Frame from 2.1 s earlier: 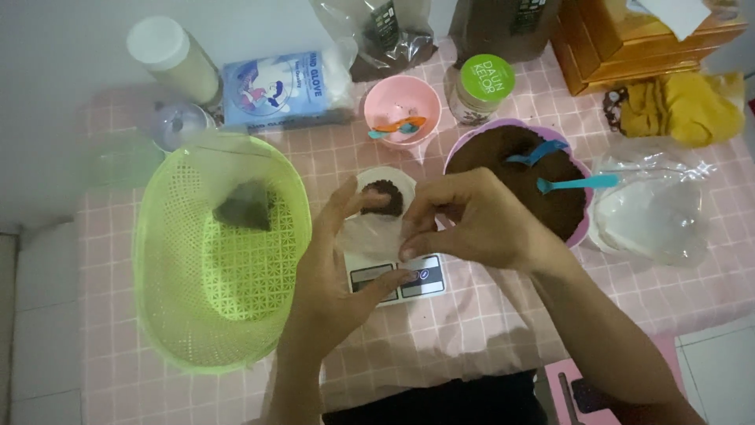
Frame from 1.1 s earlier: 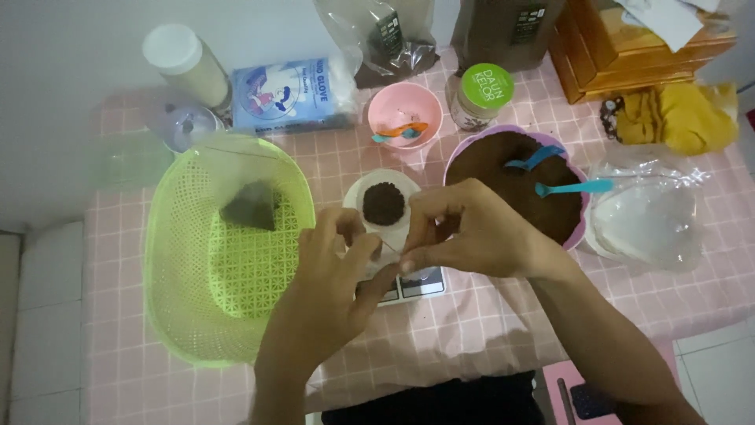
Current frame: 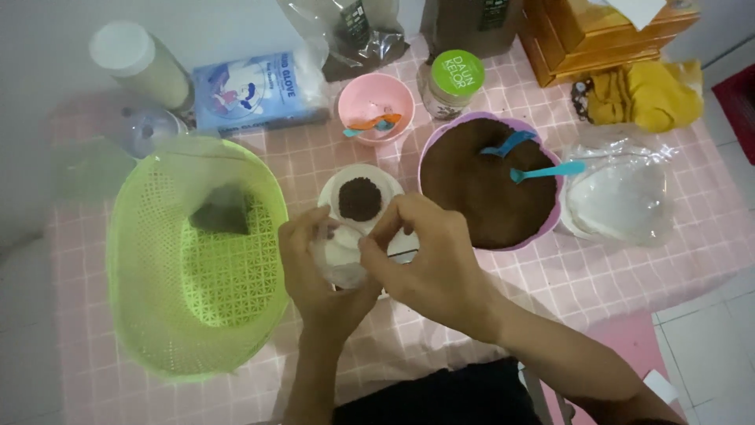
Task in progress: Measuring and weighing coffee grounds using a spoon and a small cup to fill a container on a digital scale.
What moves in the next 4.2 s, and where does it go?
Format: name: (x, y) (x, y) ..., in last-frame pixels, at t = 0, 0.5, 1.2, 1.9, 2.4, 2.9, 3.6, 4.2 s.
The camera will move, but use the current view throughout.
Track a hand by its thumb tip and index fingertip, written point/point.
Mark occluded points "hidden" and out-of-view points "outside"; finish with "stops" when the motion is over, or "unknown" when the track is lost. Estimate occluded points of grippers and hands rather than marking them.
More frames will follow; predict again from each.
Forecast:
small clear plastic bag: (341, 254) (321, 253) (306, 262) (331, 256) (330, 249) (333, 252) (334, 243) (337, 251)
teal plastic spoon: (547, 171) (547, 171) (543, 172) (394, 202) (381, 206) (390, 208) (401, 224) (356, 232)
left hand: (372, 250)/(323, 209) (356, 252)/(310, 216) (334, 259)/(298, 217) (364, 264)/(310, 215) (358, 250)/(314, 211) (360, 255)/(322, 220) (362, 246)/(321, 207) (369, 239)/(324, 211)
right hand: (368, 241)/(385, 249) (559, 142)/(580, 141) (565, 166)/(553, 177) (405, 218)/(401, 202) (394, 213)/(384, 204) (405, 213)/(394, 206) (429, 224)/(413, 216) (348, 233)/(344, 226)

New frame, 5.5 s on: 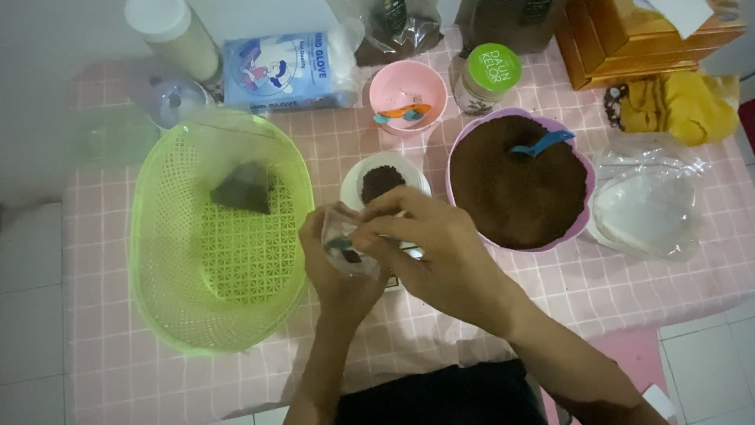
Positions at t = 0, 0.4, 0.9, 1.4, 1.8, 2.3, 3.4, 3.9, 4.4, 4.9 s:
small clear plastic bag: (347, 242) (354, 233) (358, 231) (355, 223) (359, 223) (371, 221) (368, 220) (368, 217) (367, 218) (362, 217)
teal plastic spoon: (354, 241) (430, 198) (417, 189) (415, 200) (410, 208) (435, 200) (424, 198) (402, 192) (406, 199) (416, 221)
left hand: (394, 241)/(334, 211) (384, 237)/(328, 201) (395, 237)/(333, 202) (387, 222)/(348, 196) (389, 220)/(345, 191) (394, 228)/(357, 195) (384, 227)/(356, 191) (387, 222)/(357, 190) (389, 222)/(357, 190) (381, 223)/(349, 190)
right hand: (364, 240)/(355, 239) (500, 196)/(454, 193) (428, 206)/(424, 191) (423, 209)/(418, 200) (417, 215)/(409, 204) (458, 203)/(446, 195) (453, 198)/(434, 203) (411, 210)/(408, 200) (423, 209)/(412, 202) (441, 234)/(429, 219)

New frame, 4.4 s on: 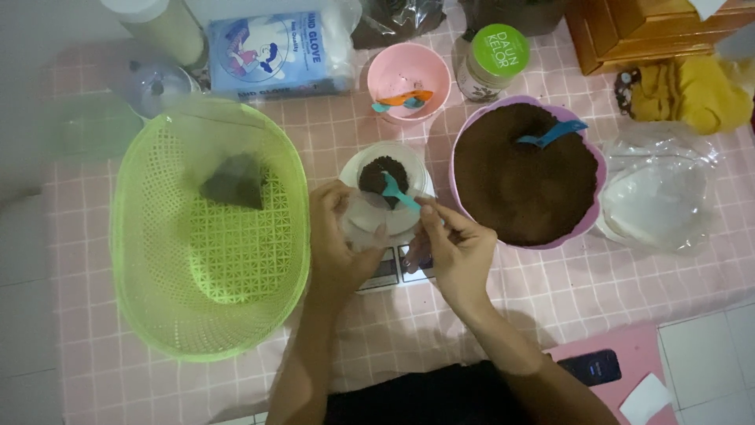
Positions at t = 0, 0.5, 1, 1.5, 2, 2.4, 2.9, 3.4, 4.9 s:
teal plastic spoon: (406, 198) (417, 225) (375, 231) (420, 186) (407, 207) (413, 204) (427, 209) (374, 231) (387, 180)
left hand: (387, 224)/(353, 190) (379, 224)/(345, 189) (375, 237)/(350, 194) (382, 221)/(348, 188) (388, 229)/(359, 194) (388, 228)/(358, 192) (382, 222)/(343, 189) (379, 236)/(343, 189) (375, 221)/(352, 189)
right hand: (424, 209)/(412, 202) (444, 239)/(432, 223) (404, 257)/(397, 242) (433, 209)/(429, 198) (423, 217)/(416, 210) (429, 216)/(421, 205) (457, 227)/(442, 211) (400, 257)/(388, 237) (406, 201)/(398, 192)

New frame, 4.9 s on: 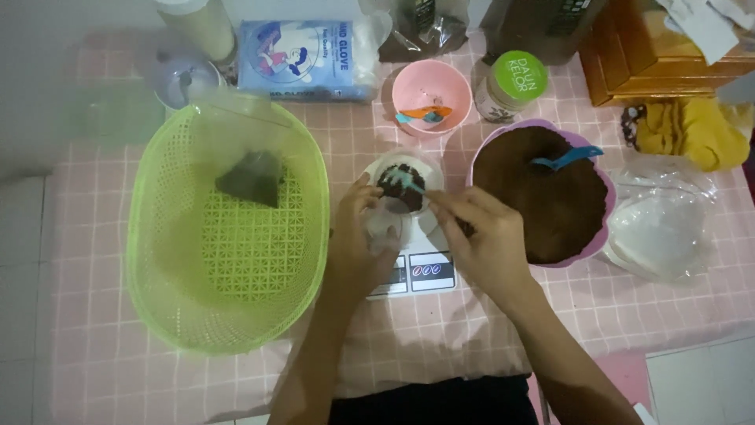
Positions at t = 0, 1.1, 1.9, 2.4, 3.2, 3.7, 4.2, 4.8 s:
teal plastic spoon: (415, 187) (408, 198) (435, 200) (426, 218) (440, 230) (393, 242) (447, 194) (420, 215)
left hand: (396, 226)/(377, 193) (400, 219)/(387, 205) (401, 225)/(385, 208) (405, 229)/(381, 194) (400, 231)/(373, 202) (403, 230)/(376, 204) (396, 224)/(370, 201) (397, 216)/(374, 193)
right hand: (432, 208)/(425, 199) (433, 217)/(421, 213) (442, 218)/(439, 215) (439, 226)/(427, 220) (474, 244)/(457, 242) (416, 265)/(410, 249) (462, 209)/(459, 200) (437, 233)/(434, 223)

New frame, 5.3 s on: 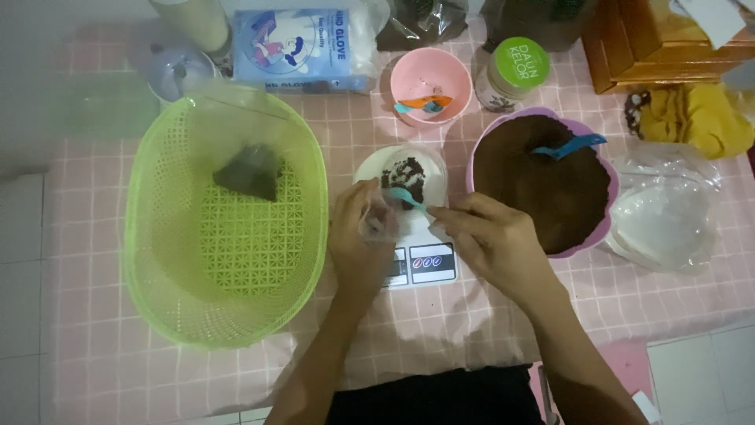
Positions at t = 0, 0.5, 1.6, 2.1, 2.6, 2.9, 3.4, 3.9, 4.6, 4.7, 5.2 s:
teal plastic spoon: (413, 202) (422, 183) (428, 194) (445, 185) (436, 192) (443, 187) (426, 204) (444, 190) (433, 190) (435, 190) (446, 183)
right hand: (448, 220)/(431, 214) (459, 204)/(441, 196) (457, 221)/(445, 214) (464, 211)/(455, 200) (451, 224)/(444, 219) (455, 221)/(452, 215) (444, 236)/(434, 229) (454, 220)/(449, 212) (447, 222)/(444, 212) (447, 223)/(442, 210) (457, 221)/(454, 209)

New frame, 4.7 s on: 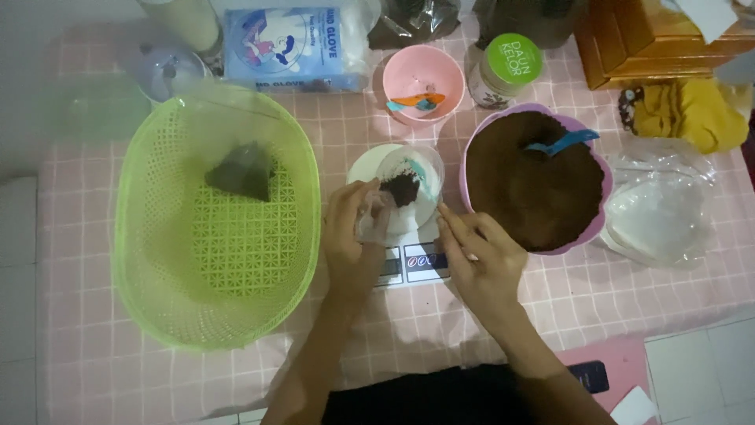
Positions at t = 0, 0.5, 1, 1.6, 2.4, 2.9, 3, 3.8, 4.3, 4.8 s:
teal plastic spoon: (428, 189) (439, 181) (416, 212) (439, 205) (391, 229) (431, 195) (432, 192) (407, 198) stops
left hand: (387, 207)/(376, 183) (386, 206)/(377, 184) (389, 208)/(373, 180) (392, 212)/(369, 181) (378, 228)/(368, 186) (386, 208)/(365, 189) (385, 206)/(364, 184) stops
right hand: (441, 222)/(435, 209) (450, 220)/(447, 208) (431, 232)/(428, 217) (461, 224)/(466, 211) (413, 260)/(412, 246) (453, 231)/(449, 218) (447, 221)/(441, 210) (438, 227)/(424, 222) (444, 228)/(426, 222) (446, 228)/(430, 221)

